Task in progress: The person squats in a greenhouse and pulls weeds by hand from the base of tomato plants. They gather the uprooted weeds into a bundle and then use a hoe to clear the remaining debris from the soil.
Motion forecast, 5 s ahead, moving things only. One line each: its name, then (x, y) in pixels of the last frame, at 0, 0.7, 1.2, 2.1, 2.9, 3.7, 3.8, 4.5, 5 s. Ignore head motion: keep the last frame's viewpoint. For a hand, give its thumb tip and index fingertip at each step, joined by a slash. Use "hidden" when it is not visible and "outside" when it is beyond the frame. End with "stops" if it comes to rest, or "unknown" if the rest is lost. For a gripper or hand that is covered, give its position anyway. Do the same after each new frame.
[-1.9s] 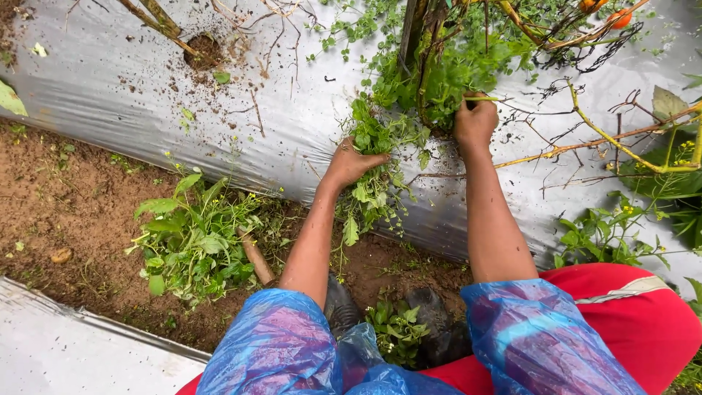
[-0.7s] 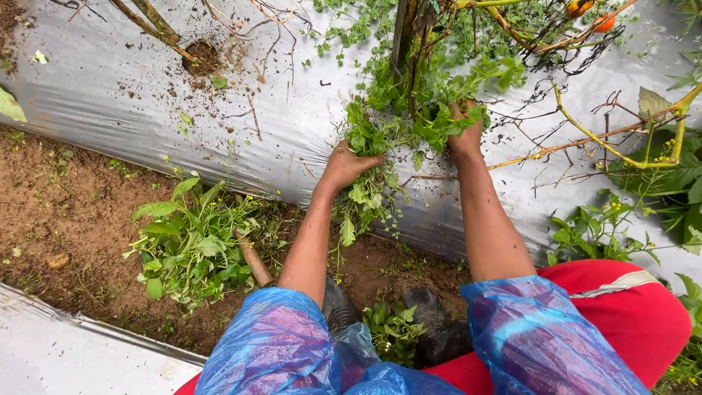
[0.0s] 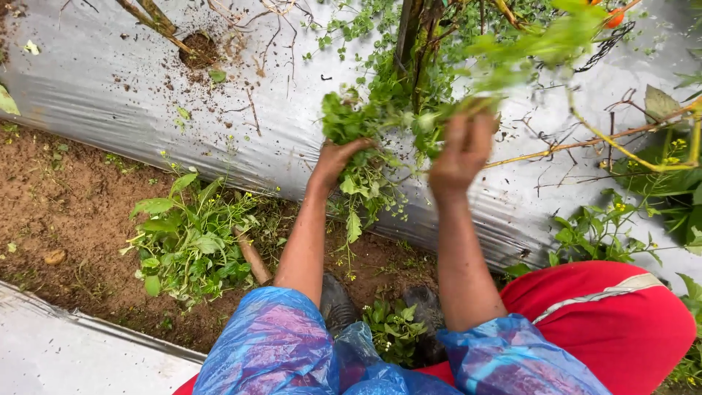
bundle of green weeds: (360, 145) (358, 139) (360, 139) (362, 139) (361, 140) (377, 153) (376, 155) (364, 141) (362, 142)
left hand: (379, 139)/(355, 136) (368, 149)/(350, 142) (372, 150)/(357, 144) (370, 149)/(344, 146) (371, 149)/(361, 146) (387, 181)/(367, 180) (388, 179)/(370, 178) (367, 155)/(364, 146) (366, 156)/(366, 148)
right hand: (455, 114)/(448, 103) (423, 141)/(448, 142) (431, 106)/(447, 98) (438, 111)/(453, 101) (449, 111)/(458, 121) (342, 195)/(359, 211) (349, 196)/(367, 212) (395, 141)/(399, 129) (445, 112)/(447, 112)

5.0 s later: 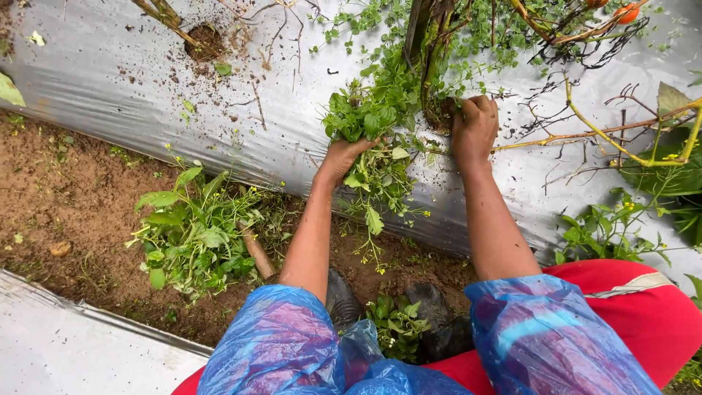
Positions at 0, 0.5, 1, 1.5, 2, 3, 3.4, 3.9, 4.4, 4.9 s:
bundle of green weeds: (369, 137) (369, 138) (358, 128) (368, 136) (368, 135) (368, 135) (362, 130) (335, 120) (327, 114) (346, 118)
left hand: (372, 151)/(372, 144) (371, 152)/(374, 145) (361, 135)/(364, 133) (373, 144)/(368, 141) (371, 143)/(369, 141) (369, 146)/(367, 142) (360, 138)/(362, 137) (318, 123)/(329, 118) (325, 118)/(324, 113) (350, 129)/(342, 125)
right hand: (453, 108)/(455, 108) (483, 97)/(480, 96) (370, 159)/(361, 144) (445, 106)/(455, 108) (438, 102)/(447, 98) (509, 74)/(504, 78) (435, 116)/(434, 117) (434, 115)/(427, 108) (409, 98)/(419, 95) (424, 96)/(429, 87)

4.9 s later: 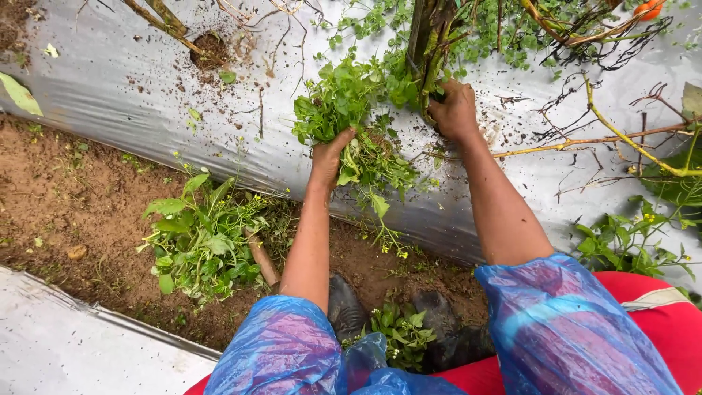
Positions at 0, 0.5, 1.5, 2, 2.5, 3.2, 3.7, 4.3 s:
left hand: (355, 134)/(347, 130) (352, 136)/(344, 130) (351, 132)/(345, 129) (361, 152)/(354, 145) (341, 140)/(340, 135) (344, 139)/(350, 135) (344, 138)/(351, 133) (347, 143)/(348, 135)
right hand: (432, 99)/(437, 89) (446, 95)/(441, 98) (513, 88)/(508, 82) (360, 163)/(358, 161) (361, 170)/(345, 158) (423, 94)/(425, 90) (433, 84)/(431, 86) (426, 107)/(419, 108)

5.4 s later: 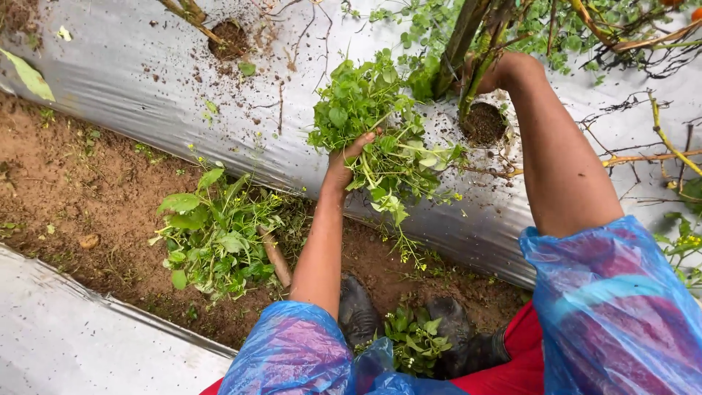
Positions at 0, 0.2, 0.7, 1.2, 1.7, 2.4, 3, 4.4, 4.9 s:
right hand: (482, 92)/(478, 72) (478, 86)/(480, 89) (470, 91)/(477, 98) (457, 77)/(449, 70) (478, 79)/(499, 55) (491, 120)/(480, 113) (531, 61)/(557, 70) (498, 26)/(514, 37) (511, 49)/(518, 62)

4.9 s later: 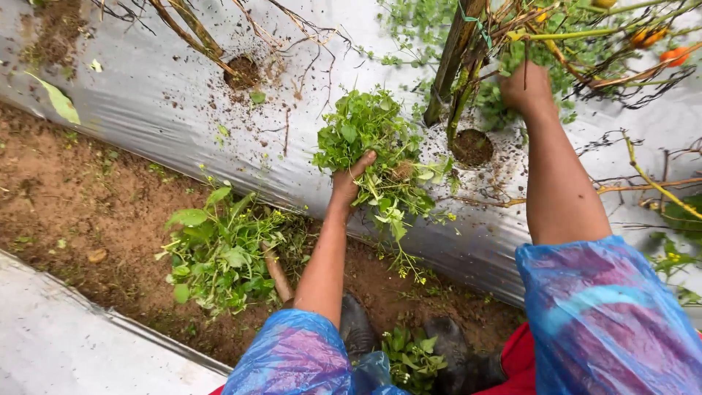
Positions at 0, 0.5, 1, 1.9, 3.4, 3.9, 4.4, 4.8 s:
left hand: (373, 158)/(372, 155) (377, 158)/(369, 160) (379, 155)/(369, 161) (372, 160)/(366, 156) (375, 158)/(372, 153) (375, 156)/(369, 155) (353, 166)/(360, 158) (355, 152)/(358, 148)
right hand: (500, 80)/(507, 91) (456, 116)/(472, 108) (482, 61)/(480, 60) (484, 72)/(486, 85) (533, 87)/(523, 86) (492, 136)/(493, 124) (367, 159)/(355, 128) (368, 190)/(352, 150)

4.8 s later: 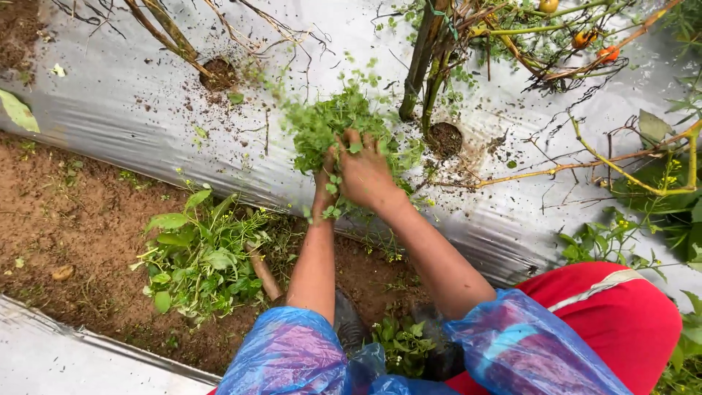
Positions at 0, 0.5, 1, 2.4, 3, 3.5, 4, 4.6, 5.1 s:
bundle of green weeds: (349, 143) (360, 149) (361, 154) (368, 159) (369, 156) (366, 155) (368, 150) (270, 153) (192, 246)
left hand: (337, 148)/(339, 145) (336, 147)/(341, 139) (337, 152)/(339, 148) (347, 155)/(351, 164) (345, 161)/(345, 157) (348, 148)/(341, 157) (349, 148)/(340, 160) (275, 139)/(278, 148) (198, 272)/(173, 240)
right hand: (355, 180)/(337, 142) (461, 94)/(476, 79) (464, 38)/(480, 26) (415, 26)/(420, 25) (470, 79)/(478, 59) (449, 47)/(444, 35) (485, 87)/(484, 91) (288, 176)/(288, 120) (252, 234)/(259, 224)

